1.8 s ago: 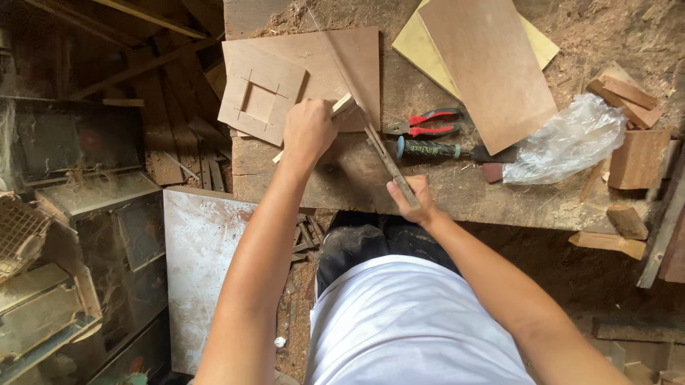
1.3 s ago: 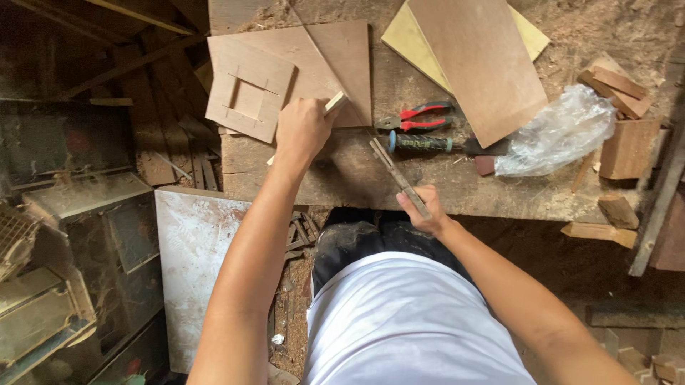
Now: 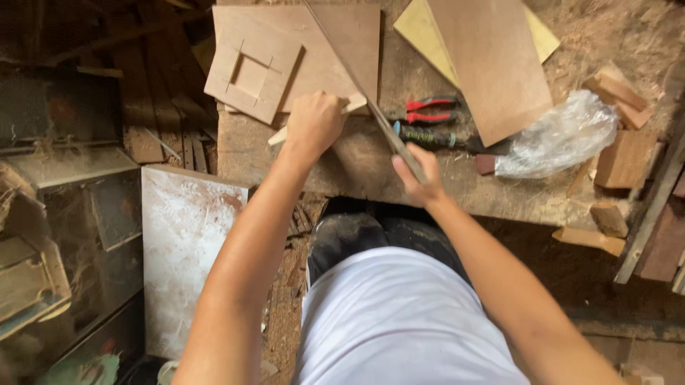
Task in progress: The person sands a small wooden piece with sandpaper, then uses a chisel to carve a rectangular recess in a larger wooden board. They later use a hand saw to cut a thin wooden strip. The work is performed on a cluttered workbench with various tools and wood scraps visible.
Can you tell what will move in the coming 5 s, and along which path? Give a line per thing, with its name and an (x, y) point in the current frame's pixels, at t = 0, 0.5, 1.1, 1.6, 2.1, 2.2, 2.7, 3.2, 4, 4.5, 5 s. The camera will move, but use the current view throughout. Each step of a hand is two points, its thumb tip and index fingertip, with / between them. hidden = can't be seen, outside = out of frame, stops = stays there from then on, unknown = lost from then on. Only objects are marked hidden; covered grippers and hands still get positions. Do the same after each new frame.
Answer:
hand saw with wooden handle: (371, 105) (393, 147) (379, 123) (387, 116) (403, 152) (406, 153) (385, 116) (404, 116) (388, 114) (404, 155) (389, 126)
square plywood frame with cutout: (318, 121) (315, 112) (316, 114) (325, 120) (326, 122) (324, 120) (326, 119) (327, 122) (324, 121) (327, 129) (330, 127)
left hand: (341, 103)/(344, 100) (343, 94)/(338, 90) (346, 99)/(341, 96) (351, 106)/(352, 97) (354, 104)/(353, 97) (355, 102)/(351, 95) (350, 106)/(354, 98) (350, 103)/(355, 96) (351, 108)/(348, 103) (361, 113)/(358, 102) (361, 118)/(357, 110)
right hand: (392, 157)/(403, 165) (420, 203)/(427, 209) (402, 181)/(407, 189) (416, 177)/(419, 183) (428, 209)/(433, 214) (434, 211)/(438, 216) (404, 177)/(409, 183) (434, 187)/(437, 193) (414, 180)/(421, 188) (433, 210)/(435, 212) (411, 192)/(417, 200)

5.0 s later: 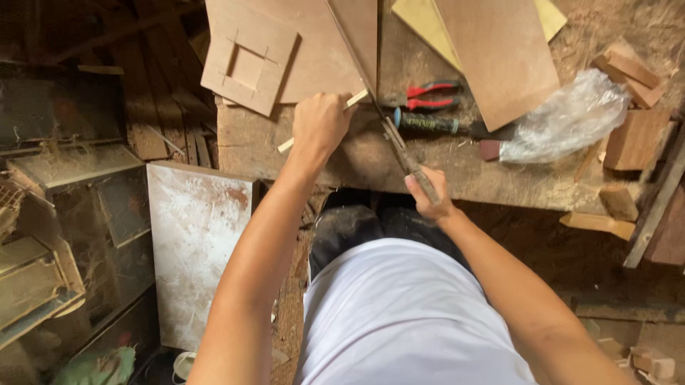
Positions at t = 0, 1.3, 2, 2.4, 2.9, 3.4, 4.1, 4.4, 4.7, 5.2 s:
hand saw with wooden handle: (383, 118) (379, 111) (384, 108) (412, 159) (413, 96) (402, 94) (399, 98) (399, 100) (398, 97) (404, 90)
square plywood frame with cutout: (323, 121) (322, 120) (327, 117) (331, 115) (304, 62) (283, 69) (288, 86) (316, 121) (318, 126) (331, 80)
left hand: (354, 110)/(349, 102) (350, 107)/(350, 98) (349, 106)/(356, 94) (357, 100)/(346, 96) (321, 48)/(323, 46) (285, 44)/(270, 35) (284, 69)/(245, 66) (309, 106)/(279, 101) (310, 111)/(288, 102) (343, 63)/(340, 60)
right hand: (407, 184)/(413, 191) (400, 173)/(405, 181) (409, 181)/(413, 189) (431, 221)/(435, 225) (432, 166)/(437, 176) (420, 167)/(424, 176) (413, 168)/(420, 179) (413, 167)/(420, 178) (413, 165)/(421, 176) (419, 161)/(423, 171)

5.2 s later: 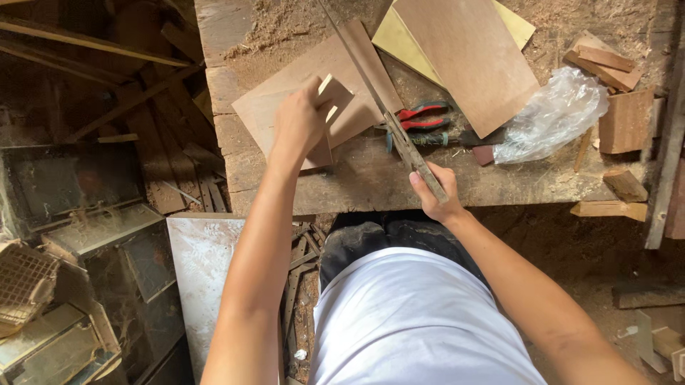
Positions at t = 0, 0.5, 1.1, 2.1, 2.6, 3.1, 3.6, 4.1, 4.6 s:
hand saw with wooden handle: (386, 113) (401, 108) (404, 112) (404, 109) (372, 113) (371, 123) (371, 115) (382, 151) (366, 119)
square plywood frame with cutout: (318, 115) (336, 102) (304, 134) (312, 108) (312, 117) (312, 118) (315, 115) (307, 117) (306, 120)
left hand: (326, 99)/(323, 96) (367, 81)/(368, 71) (332, 127)/(325, 114) (340, 95)/(330, 83) (338, 102)/(339, 93) (345, 100)/(331, 99) (339, 106)/(335, 101) (335, 98)/(329, 93) (337, 106)/(327, 103)
right hand: (413, 175)/(418, 184) (425, 173)/(426, 182) (427, 175)/(429, 184) (426, 175)/(429, 184) (397, 172)/(400, 179) (388, 181)/(394, 190) (383, 167)/(390, 176) (410, 207)/(419, 218) (394, 174)/(404, 184)

